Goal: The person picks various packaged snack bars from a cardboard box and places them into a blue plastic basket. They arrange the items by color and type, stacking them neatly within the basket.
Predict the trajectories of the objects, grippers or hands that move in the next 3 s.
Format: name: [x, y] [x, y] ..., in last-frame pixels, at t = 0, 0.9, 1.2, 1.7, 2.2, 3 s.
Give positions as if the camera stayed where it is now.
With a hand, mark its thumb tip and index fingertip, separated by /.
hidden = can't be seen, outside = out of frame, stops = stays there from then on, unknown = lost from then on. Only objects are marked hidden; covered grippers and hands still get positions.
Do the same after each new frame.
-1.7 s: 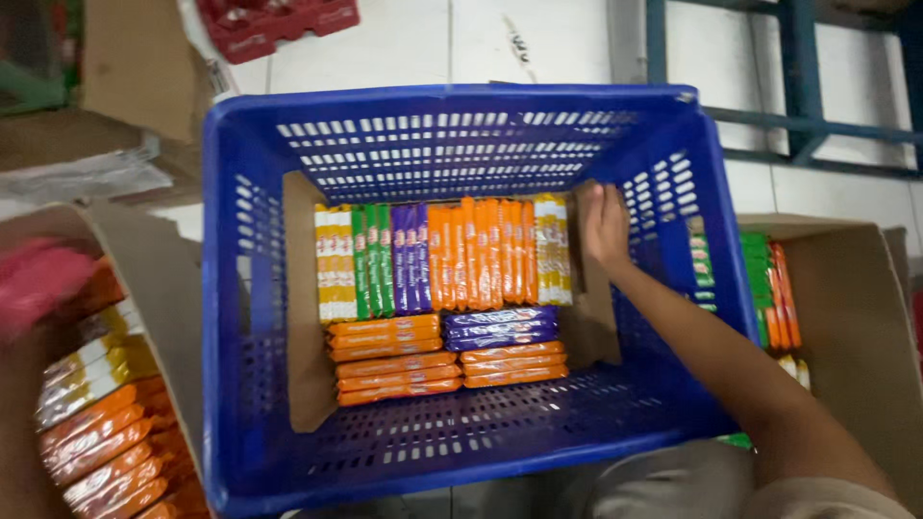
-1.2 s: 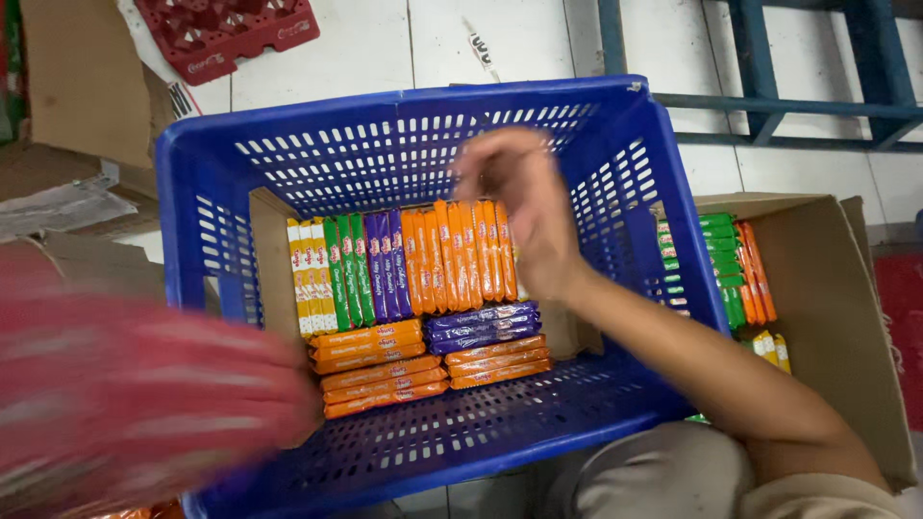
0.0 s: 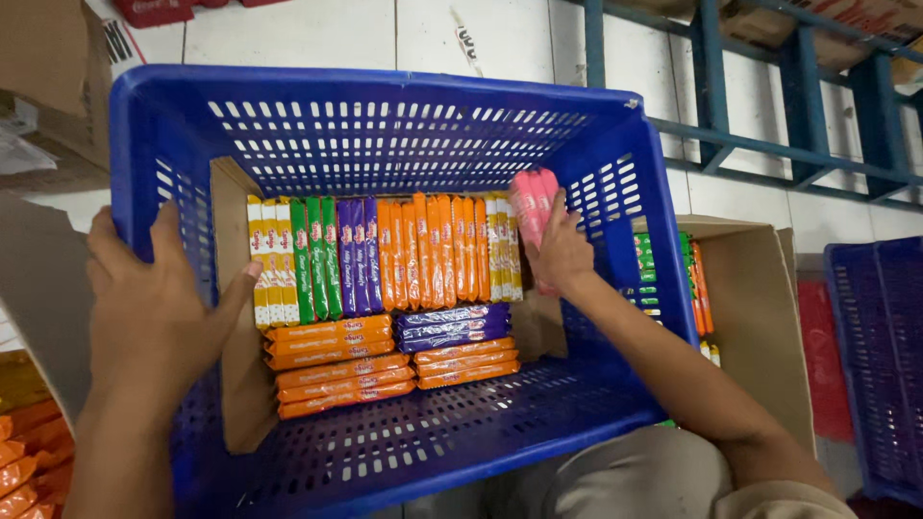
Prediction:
pink wafer pack bundle: [535, 216] [534, 229] [533, 227] [530, 231] stops
left hand: [252, 268]/[169, 208] [255, 280]/[189, 227] [259, 280]/[193, 230] [257, 281]/[195, 227] [256, 278]/[198, 225] [214, 266]/[163, 208]
right hand: [526, 240]/[563, 192] [515, 253]/[544, 210] [510, 251]/[545, 214] [513, 247]/[533, 207] [503, 246]/[521, 206] [493, 250]/[518, 208]

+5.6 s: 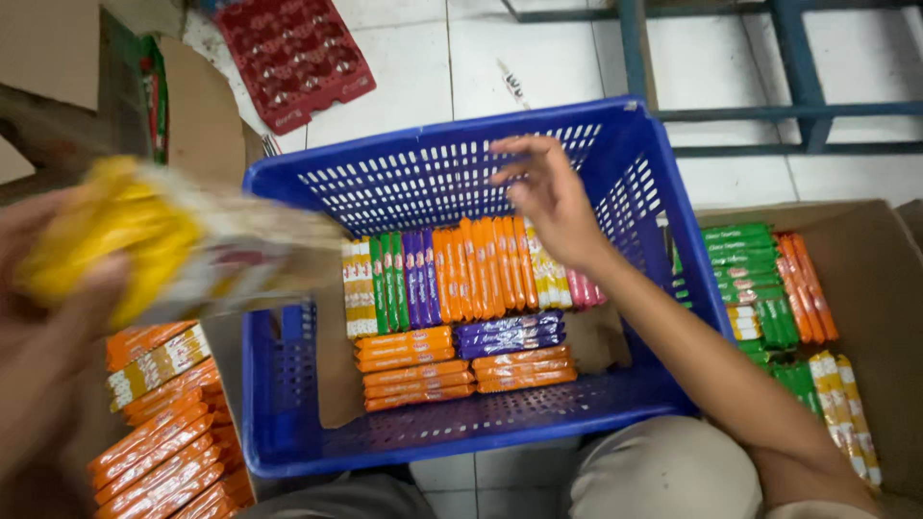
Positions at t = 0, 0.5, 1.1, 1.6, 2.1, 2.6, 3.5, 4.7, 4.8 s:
yellow-white wafer pack bundle: [180, 245] [479, 309] [593, 325] [599, 317] [585, 325] [585, 321] [597, 316] stops
orange wafer pack bundle: hidden hidden hidden hidden hidden hidden [189, 391] [519, 306] [525, 315]
left hand: [121, 259]/[87, 201] [466, 301]/[465, 267] [327, 269]/[276, 224] [332, 272]/[289, 231] [332, 276]/[295, 232] [228, 259]/[188, 235] [220, 403]/[215, 357] [526, 363]/[488, 240] [513, 380]/[476, 214]
right hand: [509, 183]/[507, 151] [485, 330]/[457, 251] [576, 333]/[602, 286] [573, 323]/[614, 294] [589, 324]/[557, 301] [595, 343]/[555, 299] [558, 304]/[546, 248] [545, 355]/[524, 245] [553, 356]/[530, 266]

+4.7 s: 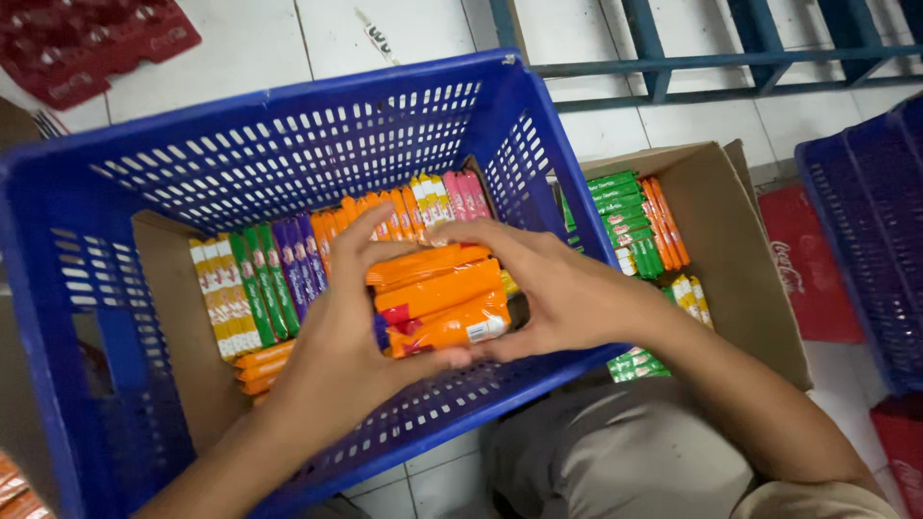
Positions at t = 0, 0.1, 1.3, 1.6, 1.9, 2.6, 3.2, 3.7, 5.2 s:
orange wafer pack bundle: [440, 300] [445, 306] [494, 324] [489, 321] [501, 321] [504, 328] stops
orange wafer pack bundle: hidden hidden hidden hidden hidden hidden outside outside [362, 220]
left hand: [461, 368]/[392, 228] [450, 392]/[370, 197] [198, 296]/[156, 262] [188, 300]/[136, 239] [181, 302]/[136, 239] outside outside/[58, 509] outside [128, 320]/[39, 285]
right hand: [479, 352]/[436, 228] [486, 348]/[445, 251] [532, 332]/[505, 302] [521, 339]/[489, 296] [538, 333]/[512, 292] [523, 322]/[504, 298] [511, 289]/[499, 260] [478, 290]/[461, 265] [382, 232]/[407, 165]

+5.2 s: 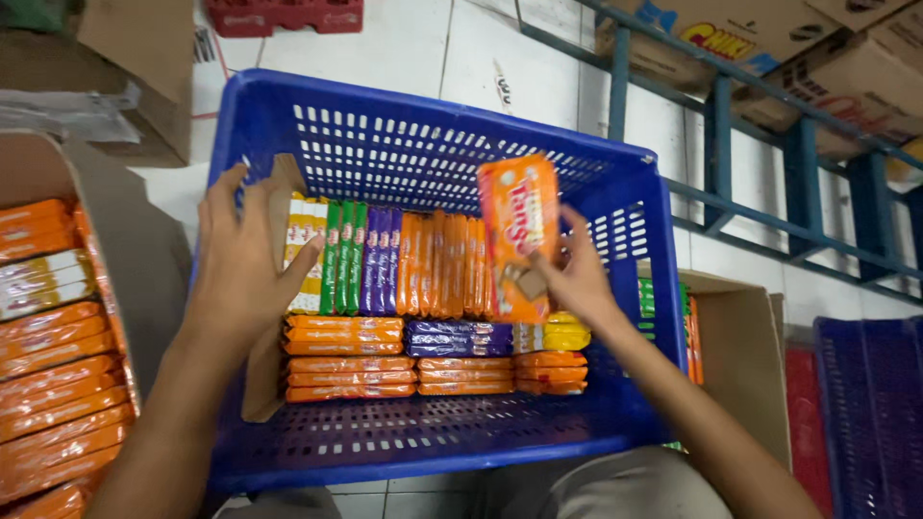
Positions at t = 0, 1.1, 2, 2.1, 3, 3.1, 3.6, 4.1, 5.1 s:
orange wafer pack bundle: [519, 238] [475, 259] [445, 294] [440, 302] [358, 343] [343, 350] stops
orange wafer pack bundle: outside outside outside outside [381, 344] [391, 355] [427, 361] [433, 344] [415, 354]
orange wafer pack bundle: [71, 294] [71, 294] [71, 294] [71, 294] [71, 294] [71, 294] [121, 260] [97, 269] outside
left hand: [318, 242]/[276, 187] [187, 241]/[138, 197] outside outside outside outside [150, 285]/[138, 278] [148, 302]/[90, 275] outside
right hand: [521, 253]/[555, 208] [492, 285]/[497, 240] [476, 297]/[474, 259] [467, 292]/[473, 255] [416, 353]/[401, 291] [416, 358]/[408, 311] [445, 359]/[439, 329] [457, 343]/[459, 315] [402, 332]/[376, 280]

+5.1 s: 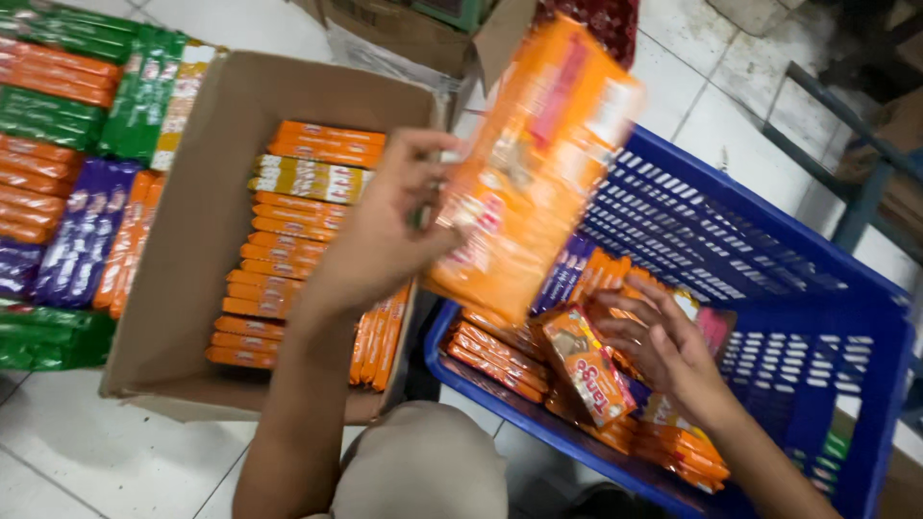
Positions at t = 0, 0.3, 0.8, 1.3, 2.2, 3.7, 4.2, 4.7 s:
orange wafer pack bundle: [534, 170] [666, 309] [656, 339] [655, 349] [686, 346] stops
orange wafer pack bundle: [378, 339] [378, 339] [378, 339] [376, 342] [420, 199] [612, 321] [628, 324] [629, 309]
orange wafer pack bundle: [298, 219] [298, 219] [298, 219] [298, 219] hidden [300, 212] [310, 211] [361, 188]
left hand: [471, 239]/[460, 157] [623, 330]/[626, 261] [381, 205]/[364, 191] [403, 276]/[393, 271] [433, 254]/[370, 178] [367, 213]/[351, 188] [374, 219]/[375, 208] [368, 222]/[336, 164]
right hand: [655, 330]/[627, 283] [697, 302]/[654, 288] [661, 325]/[667, 328] [704, 324]/[690, 343] [752, 296]/[776, 291] [608, 346]/[628, 352] [635, 333]/[668, 330] [667, 315]/[693, 300]

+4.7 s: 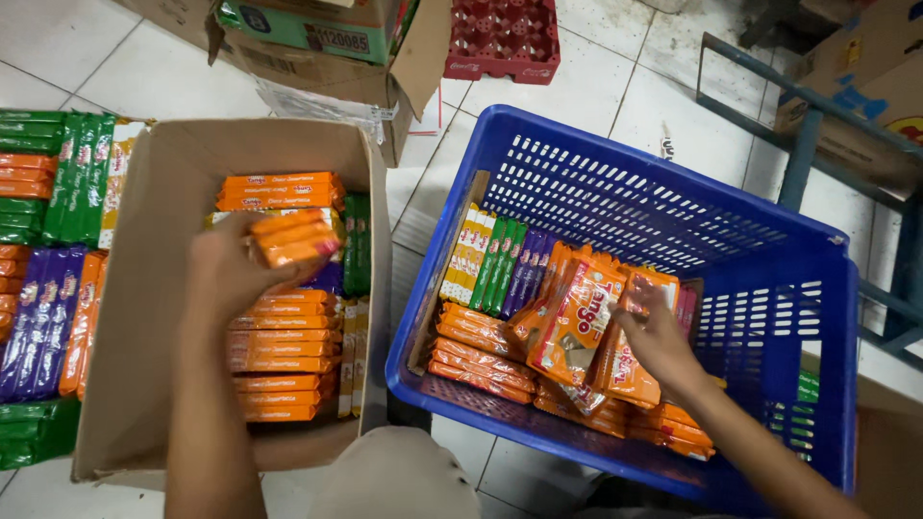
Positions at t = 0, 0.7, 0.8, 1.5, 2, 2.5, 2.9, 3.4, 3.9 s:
orange wafer pack bundle: [296, 238] [459, 268] [487, 275] [479, 331] [478, 330] [425, 330] stops
yellow-white wafer pack bundle: [238, 222] [238, 222] [238, 222] [269, 242] [267, 167] [465, 245] [498, 306] [490, 329] [492, 326]
orange wafer pack bundle: [280, 192] [280, 192] [280, 192] [280, 192] [280, 192] [280, 192] [280, 192] [268, 196] [298, 170]
left hand: [305, 271]/[264, 220] [403, 205]/[397, 185] [329, 161]/[321, 147] [285, 246]/[286, 221] [276, 186]/[243, 158] [436, 211]/[447, 203] [333, 172]/[318, 171] [294, 229]/[284, 178] [305, 203]/[261, 184]
right hand: [607, 305]/[633, 285] [497, 315]/[509, 257] [512, 306]/[516, 271] [496, 333]/[500, 329] [495, 349]/[492, 355] [512, 293]/[505, 226] [507, 301]/[527, 309] [494, 353]/[504, 370] [516, 346]/[526, 340]

